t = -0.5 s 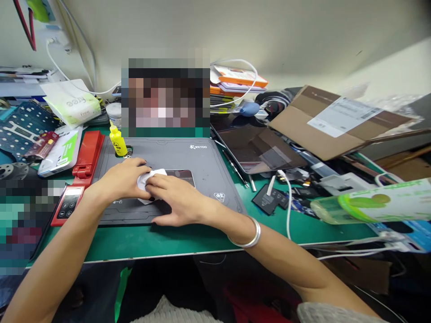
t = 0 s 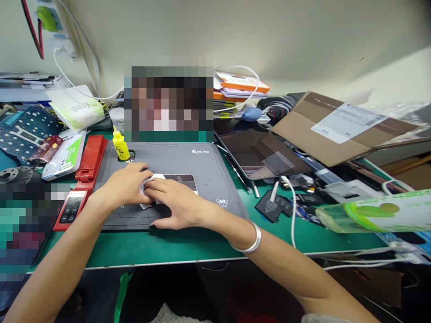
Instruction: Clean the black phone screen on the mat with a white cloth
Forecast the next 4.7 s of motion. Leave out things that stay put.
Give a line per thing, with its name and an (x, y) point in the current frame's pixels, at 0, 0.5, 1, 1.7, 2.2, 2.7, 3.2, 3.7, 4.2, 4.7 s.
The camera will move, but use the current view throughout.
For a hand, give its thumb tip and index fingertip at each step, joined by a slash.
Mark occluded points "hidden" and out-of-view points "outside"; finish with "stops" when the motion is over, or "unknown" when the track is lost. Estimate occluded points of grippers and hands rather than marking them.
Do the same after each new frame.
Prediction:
white cloth: (150, 185) (150, 181) (150, 181) (152, 178) (151, 184) (151, 189) (151, 185) (152, 185) (162, 182) (176, 176)
left hand: (148, 197)/(152, 181) (149, 196)/(152, 176) (147, 196)/(151, 181) (150, 196)/(153, 178) (148, 198)/(151, 179) (153, 209)/(153, 175) (152, 207)/(155, 177) (154, 206)/(154, 176) (156, 205)/(154, 173) (154, 196)/(153, 174)
right hand: (152, 225)/(148, 202) (152, 221)/(146, 196) (152, 225)/(144, 199) (152, 220)/(143, 192) (154, 229)/(147, 200) (159, 235)/(152, 210) (156, 223)/(149, 199) (153, 224)/(150, 194) (162, 217)/(162, 188) (167, 212)/(175, 187)

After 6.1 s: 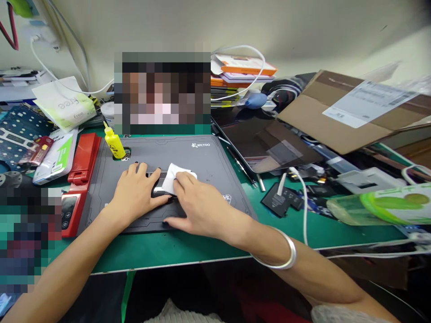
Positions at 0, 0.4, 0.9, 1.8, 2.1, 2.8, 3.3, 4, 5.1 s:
white cloth: (174, 179) (177, 180) (192, 187) (230, 169) stops
clear black-edged screen protector: (160, 183) (160, 183) (160, 183) (160, 183) (160, 183) (160, 183) (170, 184) stops
left hand: (167, 195)/(158, 171) (154, 196)/(153, 173) (155, 197)/(153, 172) (153, 195)/(152, 172) (153, 195)/(152, 172) (154, 195)/(152, 172) (154, 196)/(153, 172) (154, 195)/(151, 173) (160, 196)/(151, 176)
right hand: (164, 219)/(176, 190) (167, 220)/(179, 192) (199, 192)/(196, 194) (193, 173)/(193, 171) (191, 174)/(193, 171) (191, 176)/(192, 172) (190, 176)/(191, 172) (187, 177)/(189, 174) (181, 191)/(186, 172)

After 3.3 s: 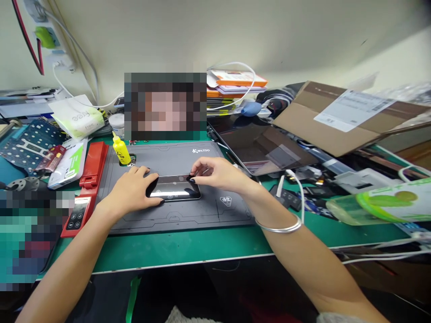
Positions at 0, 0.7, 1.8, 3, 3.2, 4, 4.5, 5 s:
left hand: (159, 198)/(158, 176) (160, 198)/(156, 177) (165, 199)/(156, 180) (166, 199)/(155, 179) (166, 199)/(156, 179) (167, 199)/(156, 180) (167, 199)/(155, 183) (160, 200)/(155, 184)
right hand: (193, 179)/(194, 176) (190, 180)/(192, 177) (184, 193)/(189, 176) (183, 185)/(188, 177) (183, 185)/(187, 177) (180, 186)/(187, 178) (189, 204)/(181, 181) (188, 202)/(178, 181)

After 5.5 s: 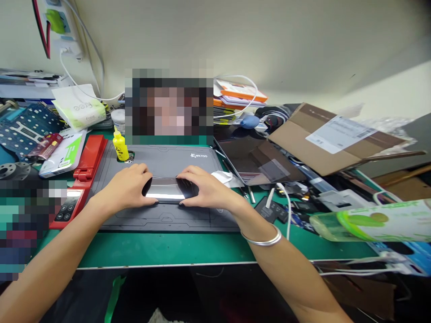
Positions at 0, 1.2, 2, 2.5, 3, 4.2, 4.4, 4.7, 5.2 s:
clear black-edged screen protector: (169, 188) (170, 187) (172, 186) (173, 178) (185, 161) stops
small yellow squeeze bottle: (121, 146) (121, 146) (121, 146) (121, 146) (121, 146) (120, 145) (120, 144) (121, 144) (137, 154)
left hand: (154, 200)/(149, 184) (159, 198)/(153, 182) (159, 197)/(154, 182) (160, 189)/(156, 163) (158, 201)/(149, 180) (140, 166)/(129, 159) (136, 164)/(127, 151) (136, 162)/(130, 149) (129, 167)/(131, 172)
right hand: (180, 204)/(174, 182) (182, 200)/(175, 178) (183, 196)/(177, 181) (185, 186)/(183, 169) (192, 169)/(198, 160) (225, 179)/(219, 176) (224, 179)/(219, 181) (222, 178)/(216, 179) (221, 178)/(215, 178)

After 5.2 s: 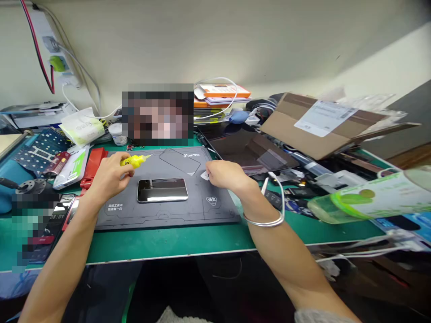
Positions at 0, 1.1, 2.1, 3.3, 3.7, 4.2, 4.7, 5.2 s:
white cloth: (205, 175) (205, 177) (205, 177) (205, 177) (204, 177) (206, 178) (197, 177) (157, 195)
small yellow squeeze bottle: (133, 161) (144, 182) (142, 184) (120, 157) stops
left hand: (127, 173)/(131, 178) (136, 185)/(136, 194) (136, 185)/(134, 194) (139, 177)/(129, 156) (136, 171)/(129, 157) (135, 174)/(129, 161) (128, 171)/(128, 169) (132, 172)/(131, 171)
right hand: (214, 174)/(210, 175) (215, 175)/(211, 177) (215, 175)/(212, 177) (216, 175)/(212, 177) (214, 175)/(210, 177) (217, 175)/(212, 176) (207, 170)/(201, 171) (171, 192)/(166, 195)

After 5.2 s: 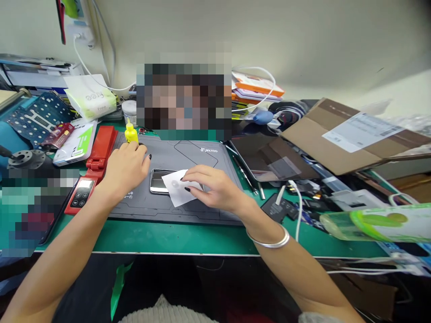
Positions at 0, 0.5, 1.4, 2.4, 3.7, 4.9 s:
white cloth: (180, 187) (180, 188) (164, 173) (157, 188) (164, 177) (164, 178)
left hand: (144, 157)/(142, 155) (145, 158)/(143, 157) (149, 159)/(147, 154) (150, 162)/(149, 159) (145, 188)/(151, 171) (151, 196)/(153, 171)
right hand: (189, 185)/(182, 187) (186, 194)/(177, 185) (160, 209)/(158, 179) (161, 219)/(154, 193) (163, 207)/(159, 181) (163, 212)/(160, 182)

